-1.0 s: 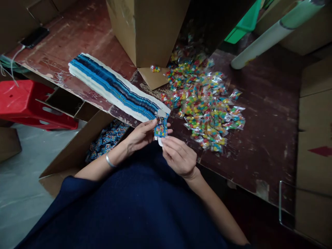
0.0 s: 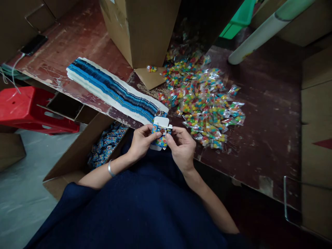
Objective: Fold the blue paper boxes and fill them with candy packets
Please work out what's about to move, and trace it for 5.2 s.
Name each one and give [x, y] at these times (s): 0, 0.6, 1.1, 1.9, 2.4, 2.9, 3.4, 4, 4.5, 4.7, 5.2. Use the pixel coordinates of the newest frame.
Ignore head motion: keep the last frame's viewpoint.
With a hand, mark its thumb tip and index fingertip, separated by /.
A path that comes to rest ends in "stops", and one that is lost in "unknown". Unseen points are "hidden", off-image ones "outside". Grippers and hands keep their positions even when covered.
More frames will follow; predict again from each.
small blue paper box: [160, 136] [162, 140] [163, 142] [144, 156] [161, 143] [170, 139] [172, 137] [168, 142] [167, 143] [167, 143] [160, 146]
clear candy packet: hidden hidden hidden [190, 119] [190, 122] [187, 127] hidden hidden hidden hidden hidden
left hand: [164, 133]/[158, 130] [165, 139]/[159, 129] [164, 143]/[160, 129] [144, 153]/[149, 139] [162, 146]/[160, 141] [170, 142]/[165, 138] [172, 141]/[167, 127] [171, 142]/[164, 130] [169, 143]/[165, 129] [168, 144]/[167, 128] [161, 144]/[165, 133]
right hand: [166, 133]/[168, 130] [169, 131]/[170, 131] [164, 130]/[169, 133] [192, 125]/[191, 125] [193, 124]/[191, 125] [197, 125]/[197, 127] [179, 133]/[176, 130] [175, 134]/[179, 131] [168, 133]/[173, 134] [169, 129]/[173, 135] [164, 136]/[166, 138]

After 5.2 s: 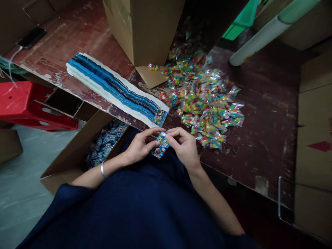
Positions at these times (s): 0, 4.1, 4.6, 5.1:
pile of candy packets: [201, 100] [201, 100] [218, 100] [224, 103]
left hand: [162, 143]/[166, 131] [169, 43]/[172, 44] [174, 95]/[177, 66] [182, 106]/[193, 76]

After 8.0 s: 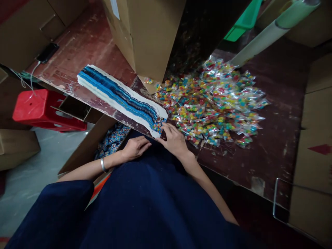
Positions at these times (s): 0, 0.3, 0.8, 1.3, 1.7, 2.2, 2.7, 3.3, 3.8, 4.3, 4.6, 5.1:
small blue paper box: [159, 125] [159, 125] [161, 128] [165, 144] [172, 134] [169, 143] [168, 143] [164, 143] [155, 141] [176, 134] [176, 139] [172, 138]
clear candy packet: hidden hidden hidden hidden hidden hidden hidden hidden [205, 120] [183, 120] hidden hidden
left hand: [151, 144]/[149, 146] [149, 133]/[147, 140] [157, 120]/[164, 128] [171, 145]/[173, 142] [175, 137]/[169, 123] [175, 142]/[166, 130] [170, 144]/[172, 127] [167, 139]/[160, 133] [153, 146]/[153, 142] [178, 140]/[173, 126] [181, 144]/[176, 131] [174, 143]/[172, 126]
right hand: [158, 136]/[159, 128] [157, 138]/[158, 129] [167, 142]/[161, 139] [169, 145]/[173, 138] [178, 135]/[184, 127] [177, 133]/[179, 132] [175, 132]/[176, 134] [180, 133]/[181, 130] [208, 117]/[208, 118] [184, 129]/[182, 127] [179, 133]/[178, 133] [176, 130]/[179, 130]

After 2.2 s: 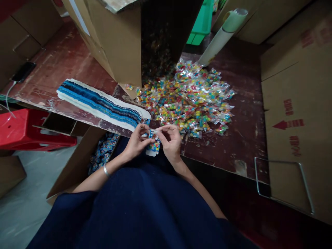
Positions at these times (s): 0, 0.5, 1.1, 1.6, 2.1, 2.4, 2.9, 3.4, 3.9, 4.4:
small blue paper box: [153, 143] [152, 143] [148, 143] [140, 143] [157, 133] [157, 137] [155, 138] [131, 145] hidden hidden
small blue paper box: [145, 122] [145, 122] [145, 122] [145, 122] [145, 122] [145, 122] [145, 122] [145, 122] [139, 125] [143, 138]
clear candy packet: hidden hidden hidden [180, 116] [160, 119] hidden hidden hidden hidden hidden
left hand: [157, 140]/[149, 131] [154, 143]/[153, 127] [150, 139]/[144, 135] [138, 148]/[139, 145] [158, 138]/[154, 126] [161, 141]/[157, 130] [156, 142]/[153, 127] [133, 146]/[137, 140] [136, 130]/[138, 136] [148, 143]/[155, 135]
right hand: [158, 132]/[160, 131] [155, 131]/[158, 133] [161, 131]/[162, 128] [181, 113]/[182, 114] [162, 128]/[160, 126] [159, 131]/[159, 131] [156, 129]/[159, 129] [146, 136]/[146, 132] [149, 135]/[145, 135] [150, 142]/[151, 130]

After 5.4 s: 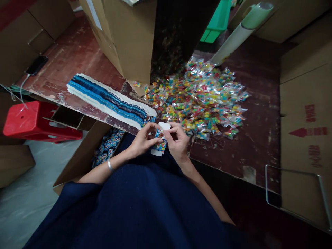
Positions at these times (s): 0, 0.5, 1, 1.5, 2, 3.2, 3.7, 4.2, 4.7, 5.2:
small blue paper box: [160, 140] [158, 136] [159, 140] [157, 144] [169, 134] [159, 136] [148, 138] hidden hidden hidden
small blue paper box: [149, 120] [149, 120] [149, 120] [149, 120] [149, 120] [149, 120] [149, 120] [148, 122] [151, 127] [152, 143]
left hand: [165, 140]/[158, 130] [162, 140]/[159, 126] [159, 140]/[152, 135] [150, 149]/[152, 146] [166, 140]/[163, 127] [160, 138]/[163, 125] [148, 139]/[152, 132] unknown
right hand: [165, 130]/[166, 133] [162, 127]/[165, 128] [168, 133]/[169, 129] [206, 124]/[203, 126] [174, 131]/[172, 128] [164, 127]/[167, 128] [159, 132]/[158, 130] [147, 134]/[146, 131] [153, 147]/[148, 146] [156, 143]/[162, 141]

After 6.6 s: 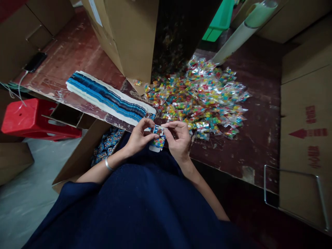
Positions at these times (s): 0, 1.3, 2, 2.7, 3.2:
small blue paper box: [158, 138] [141, 154] [165, 130] [163, 135] [160, 135]
clear candy packet: hidden [188, 127] [184, 120] hidden hidden
left hand: [160, 136]/[154, 126] [140, 153]/[146, 148] [162, 136]/[159, 132] [165, 138]/[162, 128] [162, 136]/[155, 123]
right hand: [165, 129]/[167, 126] [192, 127]/[191, 127] [193, 117]/[191, 117] [167, 128]/[166, 128] [161, 127]/[164, 126]

